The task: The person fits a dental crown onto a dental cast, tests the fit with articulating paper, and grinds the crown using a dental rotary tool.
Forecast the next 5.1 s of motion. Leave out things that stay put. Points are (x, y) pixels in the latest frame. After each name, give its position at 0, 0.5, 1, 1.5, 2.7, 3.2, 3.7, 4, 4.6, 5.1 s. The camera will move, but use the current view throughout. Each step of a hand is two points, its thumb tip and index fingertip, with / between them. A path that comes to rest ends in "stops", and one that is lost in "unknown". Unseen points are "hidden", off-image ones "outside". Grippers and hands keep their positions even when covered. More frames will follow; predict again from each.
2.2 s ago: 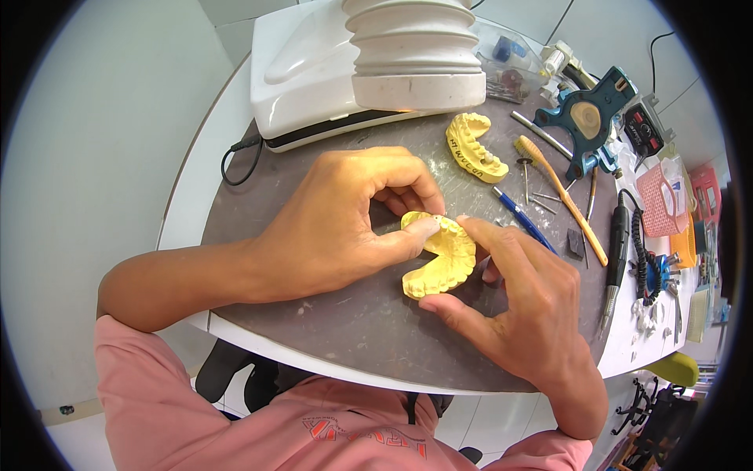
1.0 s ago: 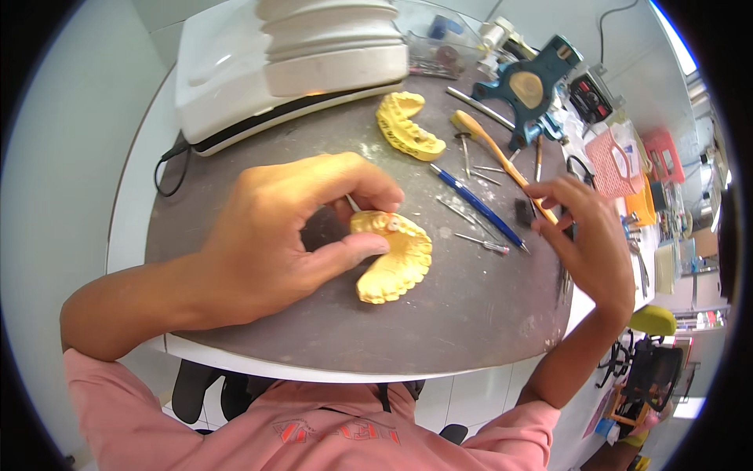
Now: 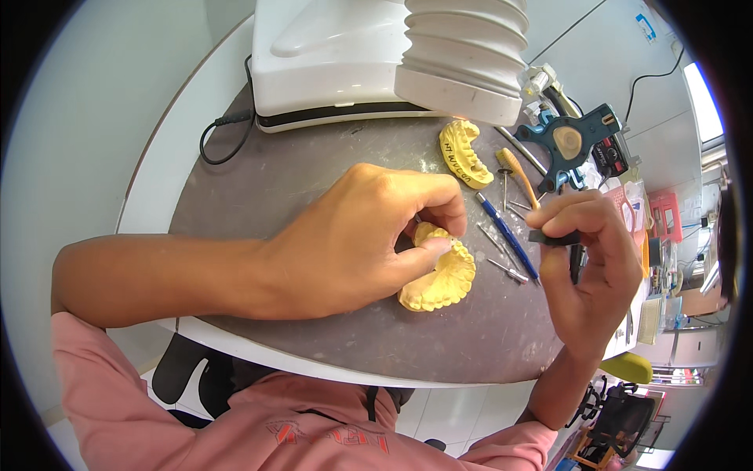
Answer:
yellow dental cast without visible lettering: (447, 272) (450, 273) (446, 276) (447, 279) (443, 277) (444, 276) (444, 276) (443, 275) (443, 274) (430, 274)
small white dental crown: (451, 240) (459, 240) (458, 243) (460, 243) (456, 241) (455, 240) (454, 241) (455, 241) (454, 243) (408, 257)
dark piece of articulating paper: (553, 238) (521, 246) (476, 258) (473, 257) (470, 252) (469, 252) (468, 255) (469, 253) (484, 244) (519, 269)
left hand: (440, 248)/(441, 232) (450, 246)/(454, 227) (446, 250)/(445, 237) (448, 247)/(449, 236) (444, 246)/(446, 230) (440, 247)/(439, 232) (437, 248)/(437, 235) (437, 248)/(441, 234) (439, 249)/(442, 235) (392, 276)/(438, 233)
right hand: (546, 244)/(545, 223) (531, 252)/(530, 231) (493, 284)/(494, 255) (489, 283)/(491, 255) (470, 265)/(480, 221) (478, 254)/(471, 229) (480, 251)/(471, 240) (480, 249)/(474, 240) (490, 248)/(485, 241) (519, 266)/(521, 259)

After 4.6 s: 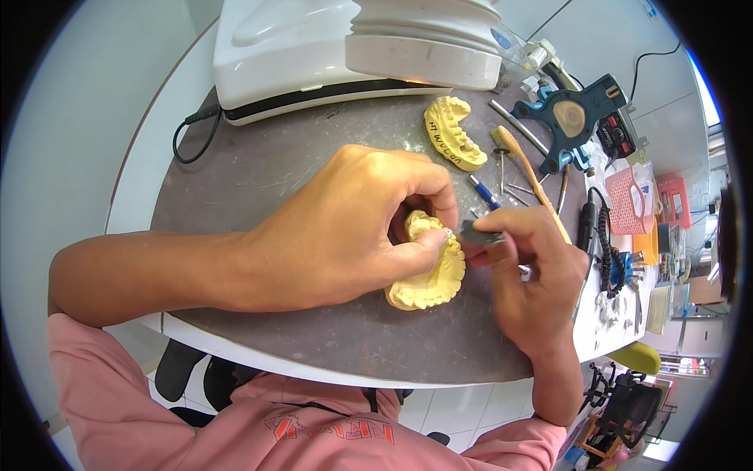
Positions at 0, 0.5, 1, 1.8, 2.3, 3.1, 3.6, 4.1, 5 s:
yellow dental cast without visible lettering: (435, 266) (419, 267) (421, 289) (424, 272) stops
small white dental crown: (447, 232) (394, 248) (394, 248) (429, 303) (434, 299) stops
dark piece of articulating paper: (479, 233) (520, 257) (489, 324) (469, 323) (454, 315) (441, 316) (444, 315) (442, 316) (491, 295)
left hand: (430, 238)/(434, 223) (378, 268)/(426, 221) (406, 324)/(422, 273) (406, 296)/(421, 286) (409, 295)/(421, 286) (409, 296)/(421, 286) (423, 297)/(428, 280) (421, 298)/(427, 282) (407, 290)/(421, 284)
right hand: (488, 236)/(481, 229) (520, 256)/(523, 248) (498, 327)/(491, 317) (476, 325)/(468, 310) (466, 328)/(464, 307) (458, 335)/(455, 312) (447, 315)/(466, 281) (456, 310)/(453, 293) (501, 290)/(497, 276)

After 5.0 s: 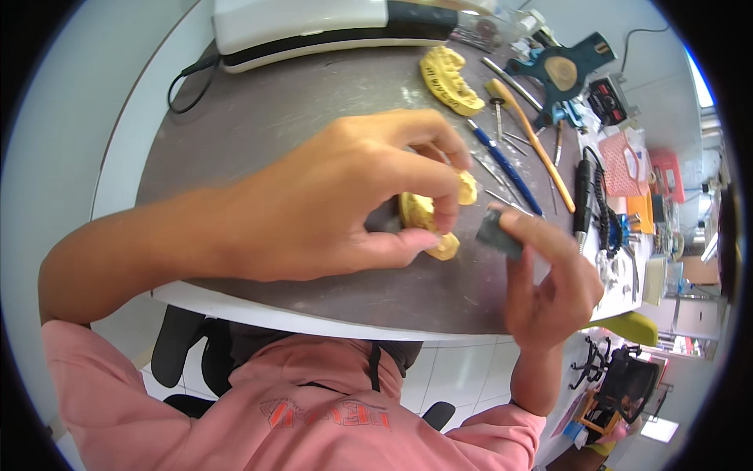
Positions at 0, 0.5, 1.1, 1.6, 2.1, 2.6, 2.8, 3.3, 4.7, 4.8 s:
yellow dental cast without visible lettering: (428, 211) (417, 164) (422, 168) stops
small white dental crown: (440, 237) (436, 188) (444, 118) (445, 113) (431, 114) (430, 115) (432, 115) (431, 113) (427, 123) (426, 122)
dark piece of articulating paper: (499, 233) (514, 201) (514, 201) hidden hidden hidden hidden hidden hidden hidden
black and silver dental rotary handpiece: (582, 206) (582, 206) (653, 237) (524, 104) (455, 47) (445, 48) (451, 46) (445, 38) (445, 51) (445, 53)
left hand: (412, 231)/(427, 221) (405, 187)/(421, 175) (435, 122)/(444, 117) (426, 110)/(439, 120) (418, 122)/(430, 123) (415, 122)/(429, 124) (420, 123)/(431, 124) (418, 121)/(429, 122) (416, 134)/(424, 114) (415, 134)/(423, 113)
right hand: (507, 231)/(504, 212) (585, 216)/(599, 243) (638, 233)/(621, 248) (453, 184)/(498, 126) (447, 185)/(480, 122) (441, 184)/(468, 117) (446, 182)/(473, 114) (440, 180)/(464, 107) (424, 182)/(470, 101) (423, 183)/(468, 101)

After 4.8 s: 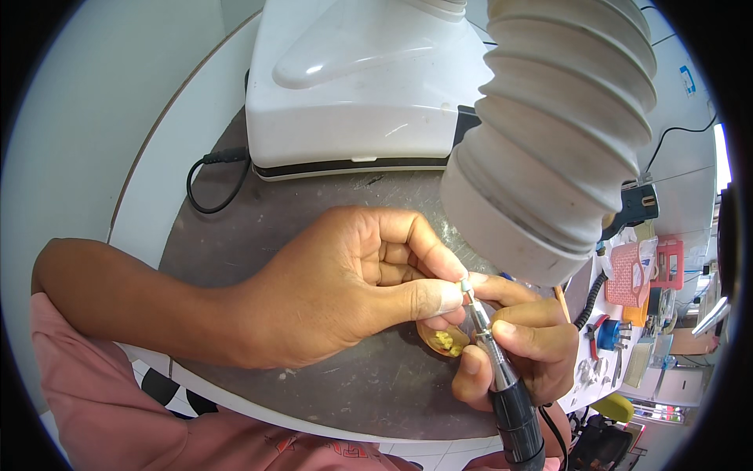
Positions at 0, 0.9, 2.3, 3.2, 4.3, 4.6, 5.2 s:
black and silver dental rotary handpiece: (507, 384) (522, 383) (509, 380) stops
left hand: (448, 303)/(460, 266) (456, 302)/(473, 262) (448, 283)/(463, 259) stops
right hand: (443, 346)/(509, 314) (457, 361)/(520, 326) (459, 351)/(506, 319) (454, 345)/(508, 313) (452, 350)/(493, 311) stops

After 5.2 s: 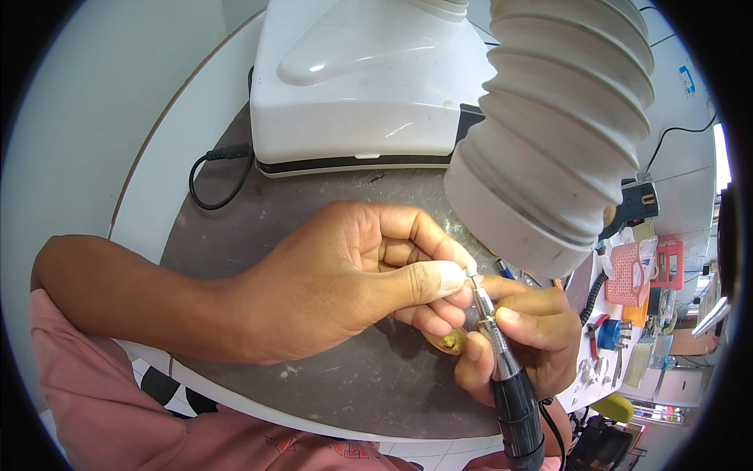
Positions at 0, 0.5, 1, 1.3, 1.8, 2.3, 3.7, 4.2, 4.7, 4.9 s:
yellow dental cast without visible lettering: (446, 338) (446, 338) (446, 338) (446, 338) (446, 338) (446, 338) (446, 338) (446, 338) (446, 338) (440, 311)
small white dental crown: (466, 273) (462, 271) (461, 275) (464, 273) (468, 276) (456, 268) (458, 296) (465, 320) (459, 334) (452, 333)
black and silver dental rotary handpiece: (509, 374) (506, 371) (504, 376) (508, 372) (510, 376) (624, 379) (581, 322) stops
left hand: (449, 280)/(460, 273) (449, 279)/(458, 270) (446, 281)/(458, 271) (449, 280)/(461, 270) (451, 285)/(463, 270) (448, 280)/(452, 265) (445, 303)/(450, 288) (457, 330)/(456, 317) (432, 330)/(469, 303) (416, 335)/(450, 313)
right hand: (453, 346)/(494, 306) (450, 343)/(492, 304) (450, 345)/(490, 307) (449, 348)/(494, 305) (453, 348)/(496, 306) (621, 333)/(635, 294) (488, 350)/(507, 324) (471, 329)/(479, 315) (466, 345)/(473, 335) (460, 343)/(466, 334)

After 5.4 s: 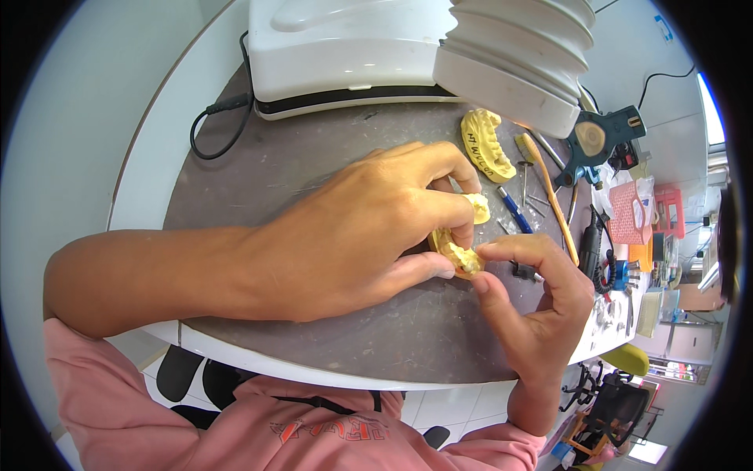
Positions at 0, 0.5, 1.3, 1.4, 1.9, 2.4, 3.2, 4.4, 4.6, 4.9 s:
yellow dental cast without visible lettering: (453, 237) (452, 234) (450, 219) (447, 219) (435, 228) stops
small white dental crown: (469, 261) (466, 258) (464, 235) (460, 235) (449, 246) stops
dark piece of articulating paper: (522, 270) (524, 265) (526, 259) (535, 259) (523, 265) (497, 258) (482, 265) (466, 274) stops
left hand: (432, 266)/(472, 222) (435, 265)/(464, 231) (443, 248)/(444, 219) (438, 247)/(443, 221) (420, 253)/(435, 244) stops
right hand: (475, 277)/(492, 254) (472, 274)/(482, 263) (521, 276)/(542, 248) (529, 272)/(543, 245) (518, 276)/(514, 242) (505, 260)/(503, 241) (480, 282)/(489, 274) (480, 274)/(498, 239) (475, 280)/(479, 244) (474, 275)/(476, 251)

